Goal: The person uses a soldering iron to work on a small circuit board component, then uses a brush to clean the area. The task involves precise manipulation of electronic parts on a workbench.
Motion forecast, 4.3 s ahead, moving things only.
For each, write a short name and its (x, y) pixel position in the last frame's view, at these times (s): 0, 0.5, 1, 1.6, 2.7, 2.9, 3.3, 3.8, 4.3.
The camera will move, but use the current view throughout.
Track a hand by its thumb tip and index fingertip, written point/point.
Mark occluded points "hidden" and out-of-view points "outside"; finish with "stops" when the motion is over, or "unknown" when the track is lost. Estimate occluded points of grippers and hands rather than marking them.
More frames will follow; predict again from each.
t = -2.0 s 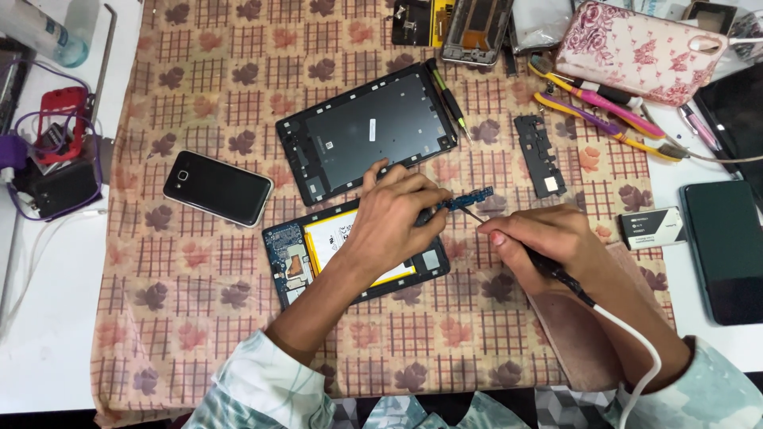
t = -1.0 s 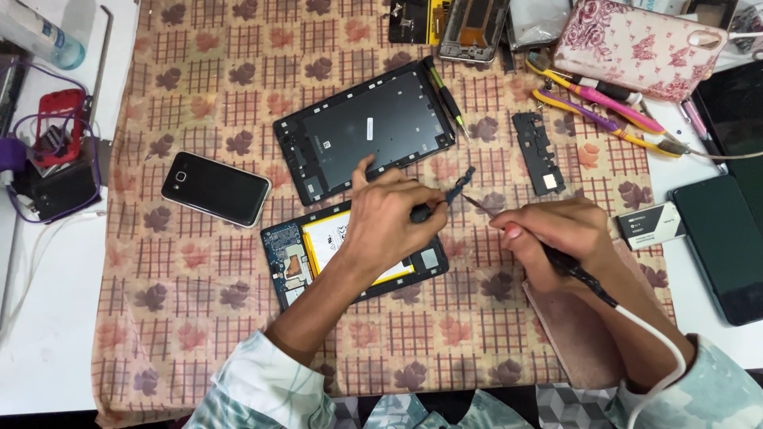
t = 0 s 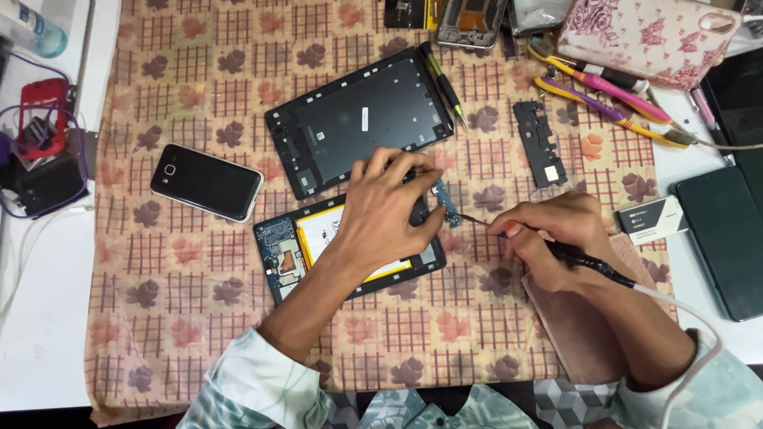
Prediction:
small blue circuit board: (444, 200) (429, 194) stops
left hand: (437, 214)/(434, 176) (442, 214)/(422, 180) (434, 196)/(433, 173) stops
right hand: (512, 226)/(496, 228) (528, 226)/(503, 227) (507, 220)/(491, 217) (503, 223)/(488, 217) (504, 228)/(490, 223) stops

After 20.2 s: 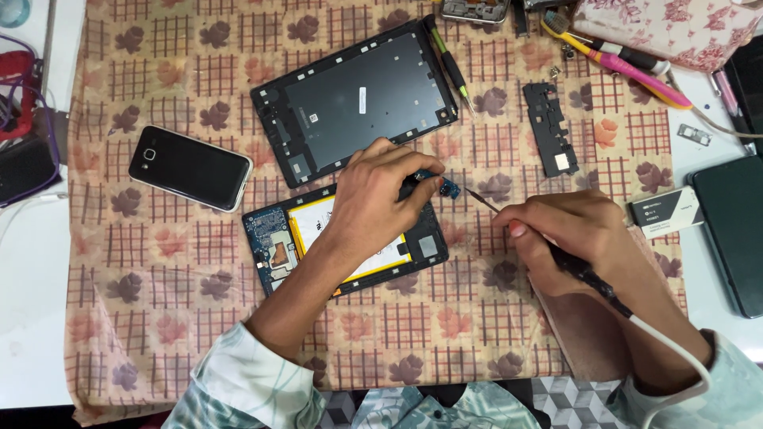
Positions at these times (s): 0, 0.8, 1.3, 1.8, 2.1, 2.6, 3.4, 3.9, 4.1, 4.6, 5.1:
black soldering iron with white cord: (558, 256) (551, 254) (551, 257) (549, 258) (550, 257) (551, 257) (547, 257) (542, 256) (542, 259) (561, 251) (552, 248)

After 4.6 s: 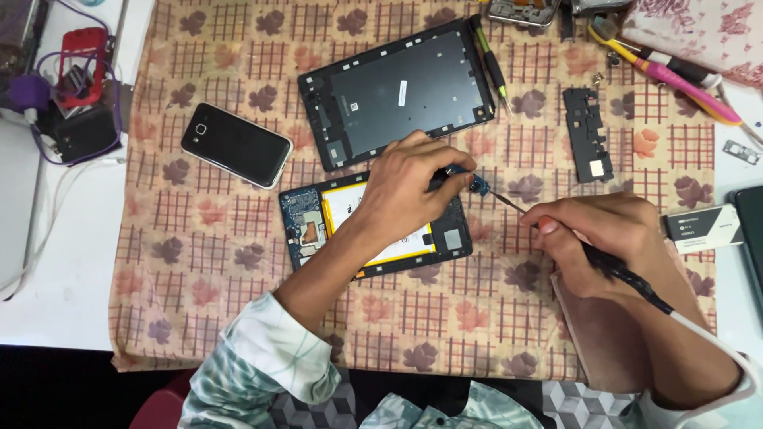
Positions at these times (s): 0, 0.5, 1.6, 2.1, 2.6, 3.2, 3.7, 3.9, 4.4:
black soldering iron with white cord: (591, 254) (583, 251) (585, 250) (594, 183) (617, 171) (570, 195) (580, 189) (536, 179) (497, 155)
small blue circuit board: (465, 178) (467, 177) (466, 177) (508, 189) (512, 183) (494, 184) (497, 206) (476, 209) (449, 201)
left hand: (466, 182)/(467, 169) (469, 183)/(470, 168) (470, 181)/(469, 169) (474, 191)/(492, 168) (482, 199)/(482, 151) (473, 178)/(477, 169) (467, 211)/(472, 195) (450, 197)/(450, 171) (434, 186)/(439, 149)
right hand: (547, 223)/(534, 222) (541, 223)/(532, 215) (543, 220)/(533, 213) (549, 188)/(555, 158) (559, 178)/(573, 142) (523, 194)/(539, 169) (530, 182)/(543, 156) (492, 179)/(491, 161) (466, 153)/(466, 138)

